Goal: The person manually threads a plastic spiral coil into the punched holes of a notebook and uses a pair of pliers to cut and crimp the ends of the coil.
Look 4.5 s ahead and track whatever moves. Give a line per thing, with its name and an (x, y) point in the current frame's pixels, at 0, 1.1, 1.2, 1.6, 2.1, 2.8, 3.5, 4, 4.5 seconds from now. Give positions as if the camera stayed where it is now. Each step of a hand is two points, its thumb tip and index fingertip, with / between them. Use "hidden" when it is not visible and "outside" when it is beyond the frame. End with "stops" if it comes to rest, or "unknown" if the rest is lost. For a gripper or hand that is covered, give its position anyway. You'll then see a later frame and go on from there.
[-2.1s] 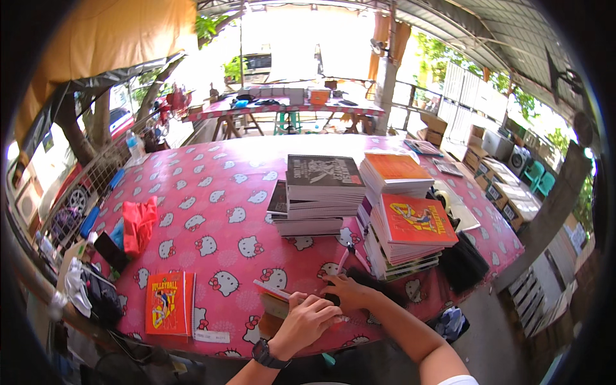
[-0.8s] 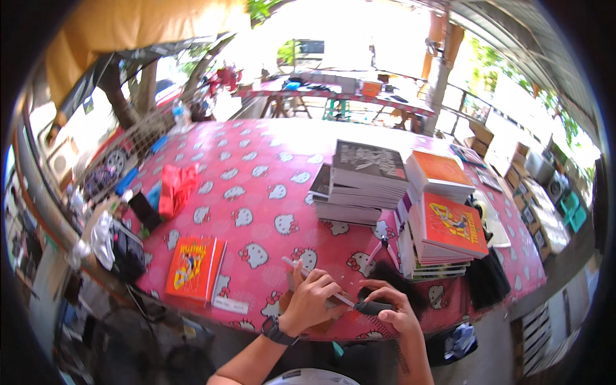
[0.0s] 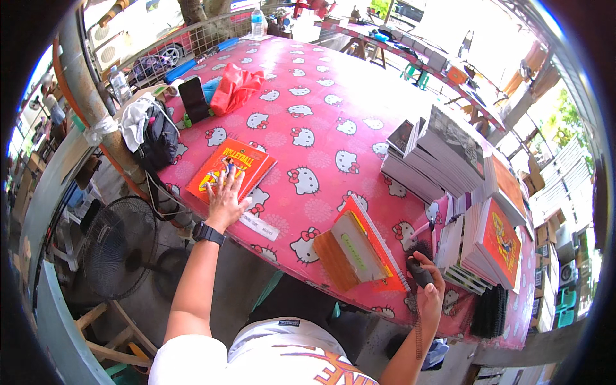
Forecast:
black rubber pad: (420, 272) (433, 284) (436, 283) (433, 287) (422, 290) (429, 285) (423, 291) (411, 281) (410, 253)
black spiral coil: (417, 313) (416, 314) (418, 313) (415, 316) (415, 311) (414, 304) (417, 315) (414, 309) (408, 289)
left hand: (252, 203)/(239, 170) (247, 168)/(226, 140) (275, 171)/(260, 137) (271, 163)/(264, 157) (272, 163)/(262, 157) (177, 192)/(165, 202) (390, 278)/(399, 248) (385, 274)/(403, 244) (376, 245)/(384, 202)
right hand: (431, 287)/(419, 268) (456, 299)/(432, 278) (458, 298)/(435, 278) (453, 302)/(432, 281) (437, 299)/(415, 282) (454, 297)/(430, 276) (440, 305)/(413, 283) (415, 289)/(404, 276) (410, 256)/(407, 249)

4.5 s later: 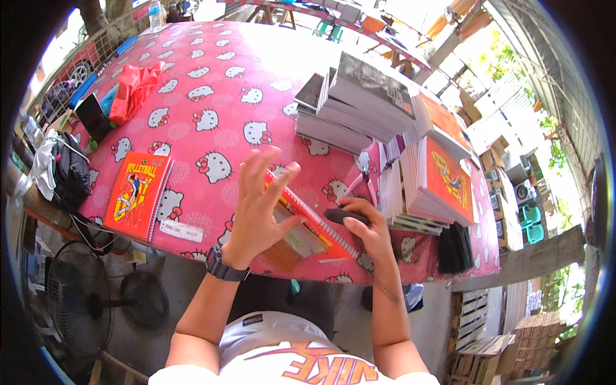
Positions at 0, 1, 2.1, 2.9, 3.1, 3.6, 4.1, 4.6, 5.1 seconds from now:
black rubber pad: (345, 217) (332, 230) (314, 200) (310, 199) stops
orange volleyball notebook: (306, 218) (306, 225) (305, 222) (336, 260) (327, 263) (327, 262) (110, 193) (135, 189) (137, 189)
orange volleyball notebook: (449, 179) (449, 179) (449, 179) (449, 179) (449, 179) (449, 179) (449, 179) (452, 180) (335, 215)
black spiral coil: (354, 255) (340, 250) (322, 226) (356, 255) hidden hidden hidden hidden hidden
left hand: (305, 217)/(299, 169) (292, 215)/(305, 194) (278, 187)/(276, 160) (326, 220)/(335, 205) (340, 228)/(341, 218) (343, 231)/(341, 221) (144, 117)/(139, 126) (177, 158)/(170, 141) (300, 210)/(307, 191)
right hand: (346, 220)/(342, 212) (341, 236)/(328, 224) (324, 195)/(310, 191) (332, 229)/(346, 213) (346, 229)/(354, 222) (345, 232)/(348, 223) (376, 243)/(381, 226) (443, 204)/(453, 188) (350, 254)/(395, 220)

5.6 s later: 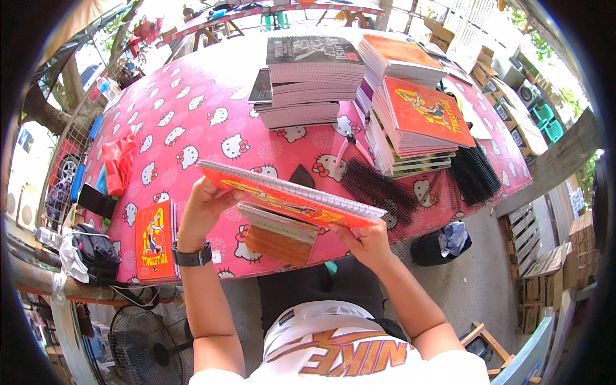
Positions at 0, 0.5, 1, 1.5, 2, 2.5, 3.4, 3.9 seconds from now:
black rubber pad: (301, 177) (301, 177) (301, 177) (301, 177) (301, 177) (301, 177) (353, 211) (352, 221)
orange volleyball notebook: (291, 197) (270, 209) (280, 210) (275, 208) (272, 207) (274, 209) (271, 208) (261, 206)
black spiral coil: hidden hidden hidden (356, 228) (348, 232) (348, 240) (381, 233) (377, 244)
left hand: (241, 196)/(243, 181) (226, 193)/(230, 183) (308, 220)/(262, 182) (329, 230)/(325, 215) (319, 230)/(323, 224) (328, 239)/(331, 227) (332, 216)/(334, 209) (333, 238)/(330, 230)
right hand: (335, 229)/(334, 219) (354, 196)/(358, 188) (363, 184)/(367, 178) (345, 231)/(342, 219) (341, 230)/(330, 223) (341, 228)/(330, 207) (367, 209)/(347, 198) (382, 213)/(349, 208)

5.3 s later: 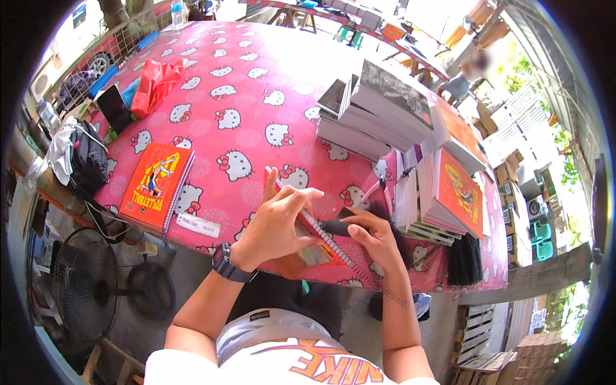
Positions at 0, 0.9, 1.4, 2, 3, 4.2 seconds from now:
black rubber pad: (338, 226) (322, 207) (318, 193) (322, 191) hidden (322, 211)
orange volleyball notebook: (308, 226) (309, 224) (314, 223) (324, 231) (337, 260) (159, 180)
black spiral coil: (358, 268) (336, 247) (334, 234) (336, 230) hidden (177, 190)
left hand: (316, 241)/(322, 196) (288, 197)/(281, 169) (287, 197)/(282, 171) (299, 203)/(297, 174) (339, 229)/(340, 216) (140, 194)/(119, 192)
right hand: (356, 234)/(341, 230) (342, 214)/(326, 208) (335, 195)/(320, 193) (334, 200)/(319, 187) (345, 235)/(354, 222) (452, 214)/(458, 205)

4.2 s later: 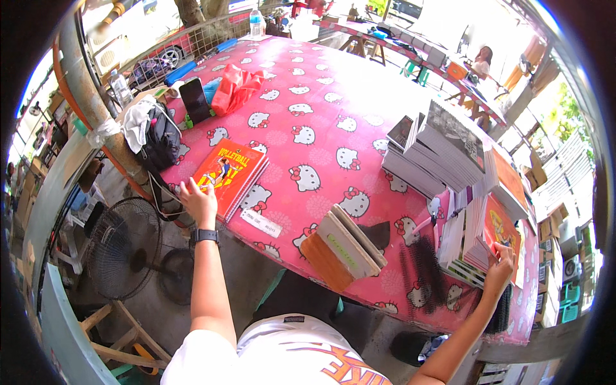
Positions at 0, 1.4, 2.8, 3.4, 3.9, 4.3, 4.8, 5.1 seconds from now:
orange volleyball notebook: (502, 234) (353, 240) (355, 227) (356, 226) (358, 226) (356, 226) (354, 230) (351, 236)
black spiral coil: hidden hidden (411, 277) (404, 281) (404, 278) (401, 283) (402, 283) (396, 287)
left hand: (207, 183)/(187, 177) (325, 204)/(330, 188) (390, 276)/(401, 251) (382, 269)/(388, 264) (383, 269)/(385, 265) (382, 267)/(384, 264) (376, 272)/(382, 269) (368, 276)/(374, 276)
right hand: (492, 255)/(498, 247) (375, 289)/(383, 276) (415, 279)/(419, 260) (392, 281)/(399, 267) (390, 281)/(396, 270) (392, 286)/(394, 276) (388, 285)/(394, 272) (385, 288)/(389, 277)

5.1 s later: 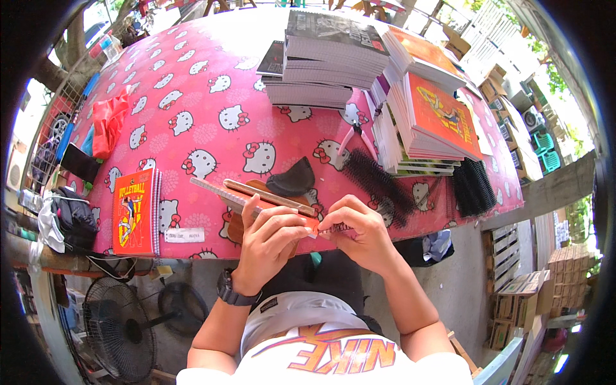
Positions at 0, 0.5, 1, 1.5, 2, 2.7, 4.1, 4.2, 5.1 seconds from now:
black rubber pad: (293, 179) (293, 179) (293, 179) (315, 188) (333, 207) (311, 227) (253, 194) (256, 195) (247, 185)
orange volleyball notebook: (252, 207) (247, 197) (248, 193) (250, 194) (254, 196) (256, 197) (276, 207) (276, 207) (270, 194)
black spiral coil: (339, 229) (334, 231) (361, 234) (350, 233) (341, 233) (370, 260) (332, 221) (324, 220) (323, 220)
left hand: (301, 233)/(306, 231) (314, 230)/(317, 221) (318, 223)/(317, 215) (308, 209)/(311, 198) (318, 225)/(317, 210) (305, 222)/(297, 213) (282, 211)/(261, 170) (282, 212)/(259, 170) (227, 177)/(212, 155)
right hand: (329, 235)/(323, 224) (331, 223)/(331, 200) (318, 179)/(321, 159) (302, 201)/(308, 172) (348, 212)/(323, 194) (365, 216)/(329, 206) (292, 191)/(291, 182) (292, 189)/(292, 180) (274, 183)/(275, 173)

